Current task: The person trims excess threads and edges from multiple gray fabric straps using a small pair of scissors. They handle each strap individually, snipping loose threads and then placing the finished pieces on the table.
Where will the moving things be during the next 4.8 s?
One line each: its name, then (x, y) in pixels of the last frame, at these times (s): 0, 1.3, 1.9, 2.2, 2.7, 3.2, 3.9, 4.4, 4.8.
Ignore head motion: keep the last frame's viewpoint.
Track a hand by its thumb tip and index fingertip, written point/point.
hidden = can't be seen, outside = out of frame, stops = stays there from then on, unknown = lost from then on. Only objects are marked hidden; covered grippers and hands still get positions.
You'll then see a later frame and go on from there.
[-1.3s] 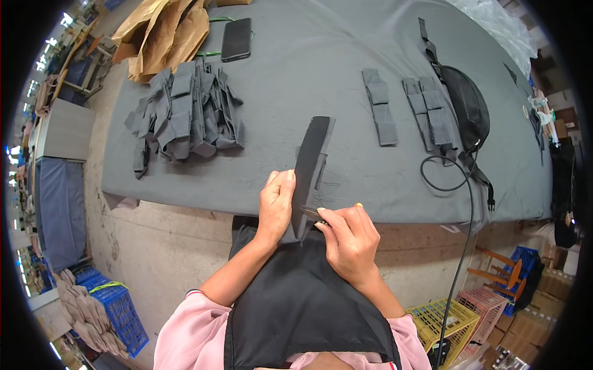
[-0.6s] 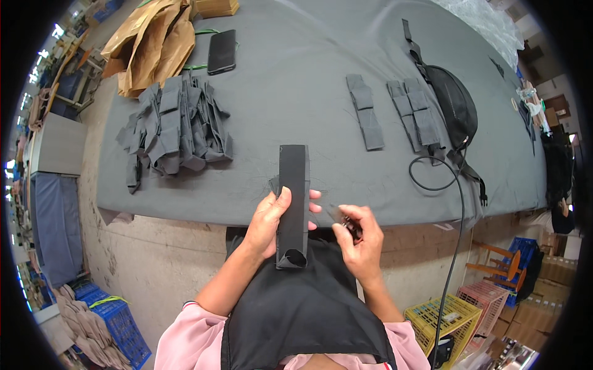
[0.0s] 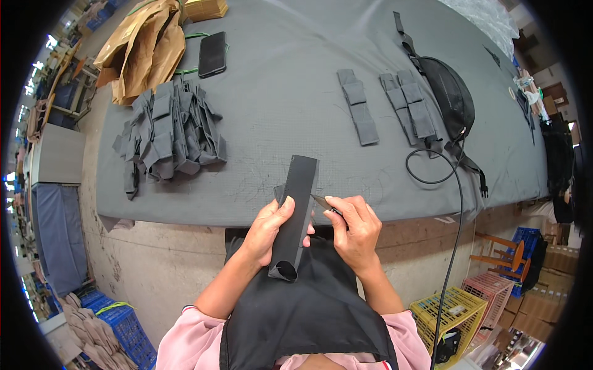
gray fabric strap with loops: (294, 218) (304, 229) (296, 233) (291, 239) (291, 248) (295, 235) (307, 199) (319, 209) (295, 214)
small thread snips: (329, 207) (348, 189) (346, 223) (355, 201) (351, 201) (356, 198) (353, 200) (358, 175) (345, 201)
left hand: (288, 194)/(306, 209) (304, 193)/(324, 183) (303, 194)/(322, 184) (301, 199)/(324, 193) (307, 208)/(328, 206) (316, 213)/(324, 195) (312, 209)/(314, 182) (321, 229)/(305, 166) (306, 202)/(311, 202)
right hand: (329, 211)/(332, 199) (337, 193)/(341, 178) (339, 197)/(334, 187) (349, 207)/(351, 192) (353, 205)/(349, 192) (352, 203)/(353, 191) (350, 203)/(355, 194) (338, 177)/(338, 183) (338, 203)/(344, 191)

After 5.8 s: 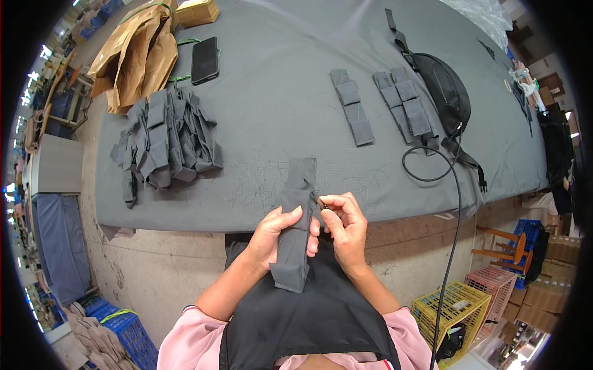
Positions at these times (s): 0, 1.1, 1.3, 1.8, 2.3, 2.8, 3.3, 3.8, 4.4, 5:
gray fabric strap with loops: (296, 225) (299, 220) (300, 221) (302, 223) (303, 224) (304, 221) (301, 216) (296, 207) (296, 211) (298, 212)
small thread snips: (326, 207) (317, 210) (317, 210) (319, 212) (316, 212) (325, 229) (322, 204) (324, 233) (335, 206) (332, 203)
left hand: (297, 205)/(313, 213) (314, 222)/(312, 201) (314, 225)/(313, 200) (313, 227)/(314, 203) (314, 227)/(312, 201) (308, 223)/(304, 208) (310, 219)/(309, 215) (294, 206)/(302, 196) (295, 213)/(303, 202) (298, 215)/(305, 205)
right hand: (322, 211)/(321, 201) (319, 213)/(321, 203) (317, 215)/(321, 205) (316, 217)/(322, 206) (318, 217)/(322, 207) (314, 222)/(319, 219) (308, 207)/(305, 196) (321, 237)/(326, 225) (334, 210)/(338, 198) (333, 207)/(338, 197)

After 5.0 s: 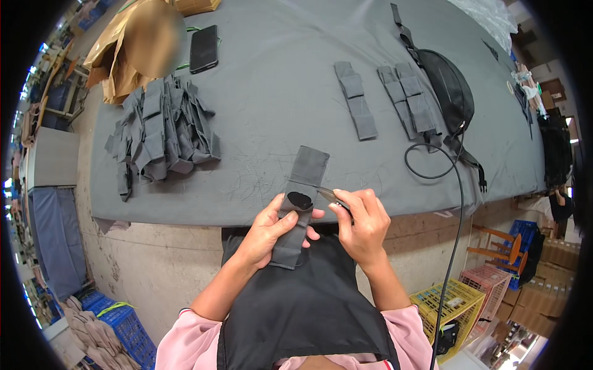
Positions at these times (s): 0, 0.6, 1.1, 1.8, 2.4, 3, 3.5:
gray fabric strap with loops: (298, 207) (303, 210) (304, 212) (306, 216) (300, 212) (274, 169) (274, 171)
small thread snips: (335, 199) (318, 198) (316, 198) (336, 201) (354, 181) (312, 232) (297, 235)
left hand: (299, 210)/(306, 200) (305, 219)/(300, 189) (308, 222)/(303, 192) (308, 222)/(306, 194) (299, 209)/(306, 191) (267, 154)/(277, 152) (268, 154)/(276, 154)
right hand: (335, 202)/(340, 193) (322, 203)/(323, 191) (322, 206)/(322, 193) (328, 203)/(332, 192) (350, 180)/(356, 171) (310, 237)/(313, 224) (298, 240)/(301, 229)

